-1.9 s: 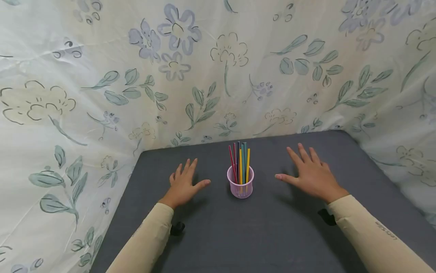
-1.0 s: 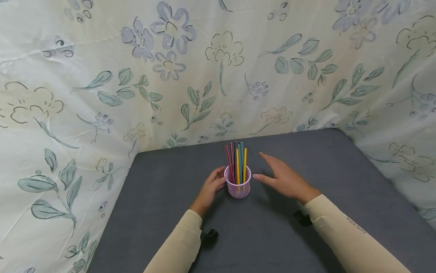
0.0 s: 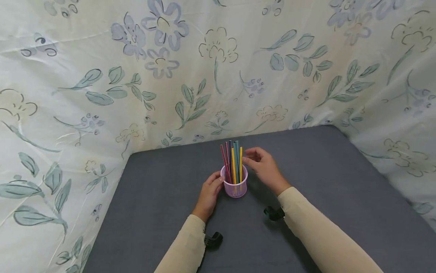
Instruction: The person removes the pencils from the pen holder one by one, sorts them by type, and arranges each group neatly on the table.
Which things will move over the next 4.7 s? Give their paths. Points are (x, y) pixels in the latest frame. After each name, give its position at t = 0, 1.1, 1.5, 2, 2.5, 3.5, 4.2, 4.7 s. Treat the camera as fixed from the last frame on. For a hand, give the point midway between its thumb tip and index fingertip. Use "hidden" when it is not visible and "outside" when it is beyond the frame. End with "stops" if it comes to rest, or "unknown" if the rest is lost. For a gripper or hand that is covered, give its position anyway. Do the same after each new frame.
yellow pencil with blue end: (240, 166) (243, 163) (244, 161) (247, 158) (252, 153) (263, 161) (268, 174) (271, 180)
right hand: (245, 155) (246, 153) (247, 152) (252, 147) (257, 141) (266, 148) (269, 160) (270, 166)

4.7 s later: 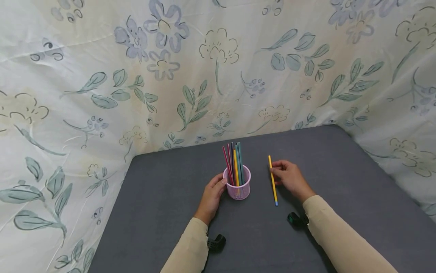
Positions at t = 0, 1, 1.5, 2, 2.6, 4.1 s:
yellow pencil with blue end: (273, 180) (270, 189) (265, 171) stops
left hand: (229, 176) (228, 177) (229, 177) (228, 177) (229, 177) (230, 167)
right hand: (272, 167) (270, 174) (272, 168) (259, 167) (248, 173) (248, 174)

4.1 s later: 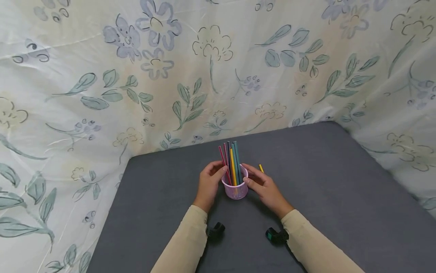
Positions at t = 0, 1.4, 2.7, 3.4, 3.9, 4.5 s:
red striped pencil: (225, 165) (220, 163) (199, 159) (198, 176) (195, 185) (192, 193)
left hand: (227, 165) (221, 160) (197, 151) (197, 167) (195, 178) (194, 184)

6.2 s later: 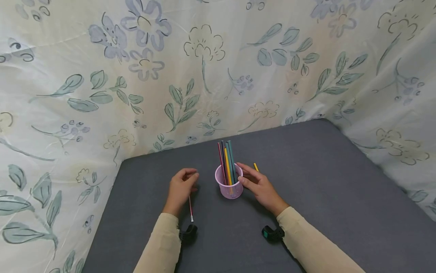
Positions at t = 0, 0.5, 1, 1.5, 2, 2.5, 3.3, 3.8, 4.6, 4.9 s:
red striped pencil: (222, 162) (222, 162) (222, 162) (221, 163) (217, 163) (212, 160) (198, 154) (191, 157) (187, 170) (184, 176)
left hand: (198, 173) (211, 166) (223, 163) (222, 163) (216, 159) (212, 156) (194, 149) (187, 150) (182, 161) (180, 167)

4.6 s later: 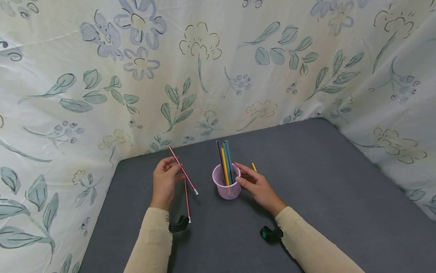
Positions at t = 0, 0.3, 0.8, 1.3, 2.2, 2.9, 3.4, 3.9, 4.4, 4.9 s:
red striped pencil: (183, 171) (180, 176) (176, 186) (179, 190) (186, 197) (190, 194) stops
left hand: (179, 162) (177, 168) (176, 175) (179, 183) (181, 187) (187, 179) (198, 173) (208, 167) (220, 165) (225, 162)

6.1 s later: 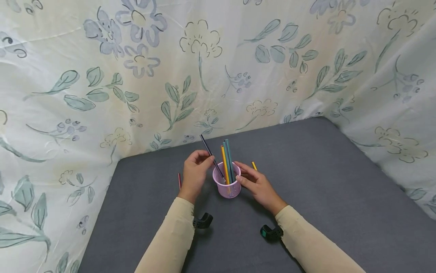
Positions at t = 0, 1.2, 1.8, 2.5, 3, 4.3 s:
dark blue patterned pencil: (213, 158) (198, 153) (193, 157) (187, 169) (182, 177) (175, 192)
left hand: (214, 156) (193, 147) (189, 150) (184, 162) (181, 169) (175, 183)

